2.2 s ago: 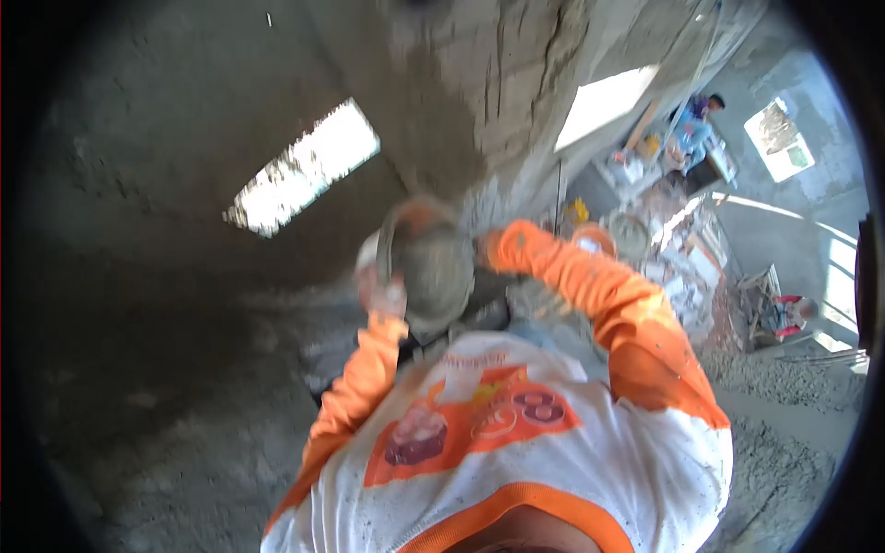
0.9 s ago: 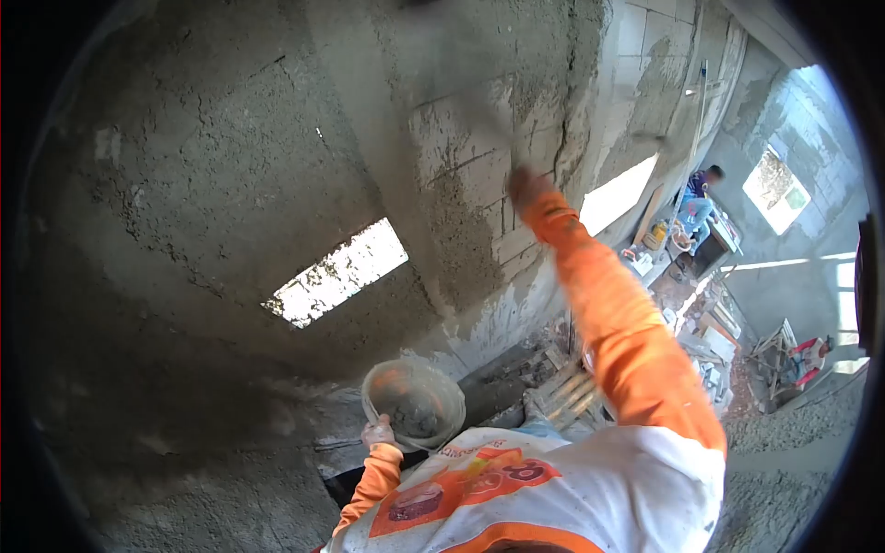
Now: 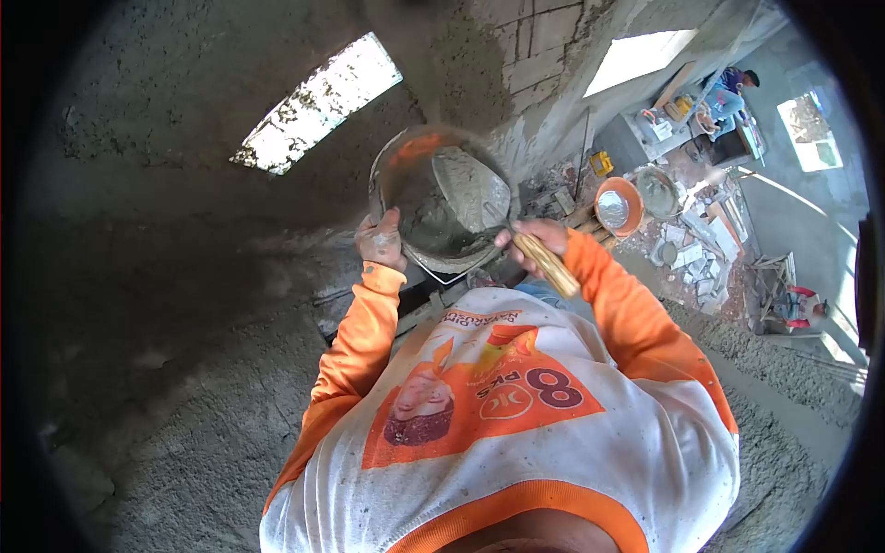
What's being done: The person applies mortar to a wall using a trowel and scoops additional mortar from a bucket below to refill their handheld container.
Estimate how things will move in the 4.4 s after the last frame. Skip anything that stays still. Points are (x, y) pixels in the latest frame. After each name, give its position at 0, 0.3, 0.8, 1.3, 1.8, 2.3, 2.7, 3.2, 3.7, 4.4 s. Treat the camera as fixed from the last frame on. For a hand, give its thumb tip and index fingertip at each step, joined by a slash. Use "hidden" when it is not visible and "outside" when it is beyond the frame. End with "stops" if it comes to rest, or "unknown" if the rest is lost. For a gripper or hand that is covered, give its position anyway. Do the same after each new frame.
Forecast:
mortar-coated small bucket: (441, 200) (427, 214) (390, 273) (427, 229) (451, 217) (400, 237) (397, 259) (398, 268) (396, 252) (450, 192)
wooden-handled trowel: (498, 216) (549, 181) outside (447, 191) (493, 237) (758, 78) (487, 92) outside outside (465, 169)
left hand: (397, 209)/(397, 212) (389, 233)/(387, 231) (368, 301)/(366, 307) (404, 242)/(388, 238) (404, 237)/(401, 238) (368, 261)/(364, 265) (366, 279)/(366, 286) (372, 296)/(368, 303) (366, 270)/(364, 278) (422, 197)/(403, 176)
right hand: (513, 225)/(506, 247) (551, 160)/(529, 177) (548, 33)/(564, 28) (489, 232)/(492, 215) (520, 242)/(505, 266) (712, 65)/(698, 46) (500, 133)/(511, 114) outside (465, 1)/outside (493, 198)/(500, 200)

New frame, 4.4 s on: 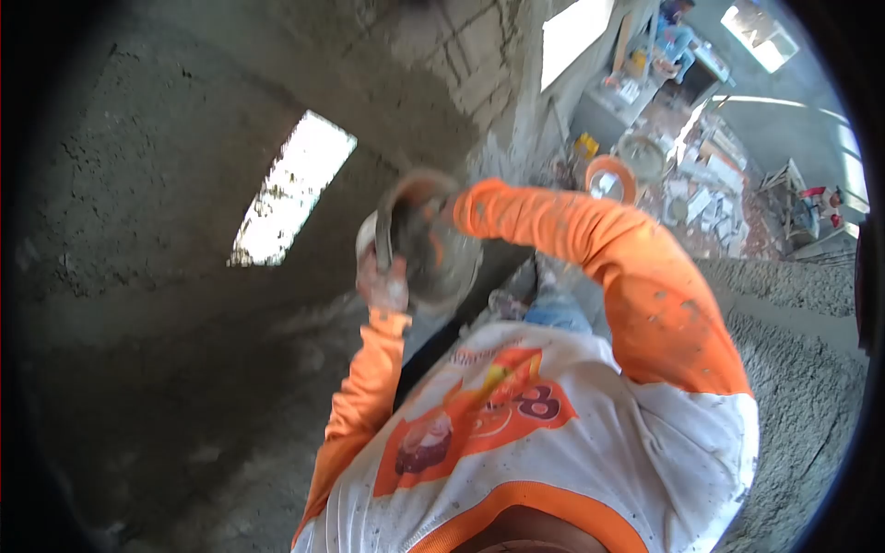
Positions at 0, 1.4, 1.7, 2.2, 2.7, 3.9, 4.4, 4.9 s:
mortar-coated small bucket: (423, 242) (385, 314) (382, 281) (432, 216) (405, 223) (442, 220) (392, 318) (392, 362)
wooden-handled trowel: (434, 213) outside (455, 215) (471, 193) (416, 197) (470, 273) (537, 48) (479, 198)
left hand: (399, 256)/(376, 241) (355, 338)/(354, 339) (355, 309)/(353, 306) (395, 231)/(389, 236) (370, 257)/(366, 252) (405, 238)/(393, 238) (374, 331)/(370, 345) (379, 383)/(384, 392)
right hand: (469, 232)/(478, 231) (499, 25)/(503, 28) (470, 240)/(475, 233) (475, 230)/(479, 227) (446, 239)/(454, 233) (488, 266)/(480, 294) (537, 88)/(513, 80) (487, 214)/(491, 198)

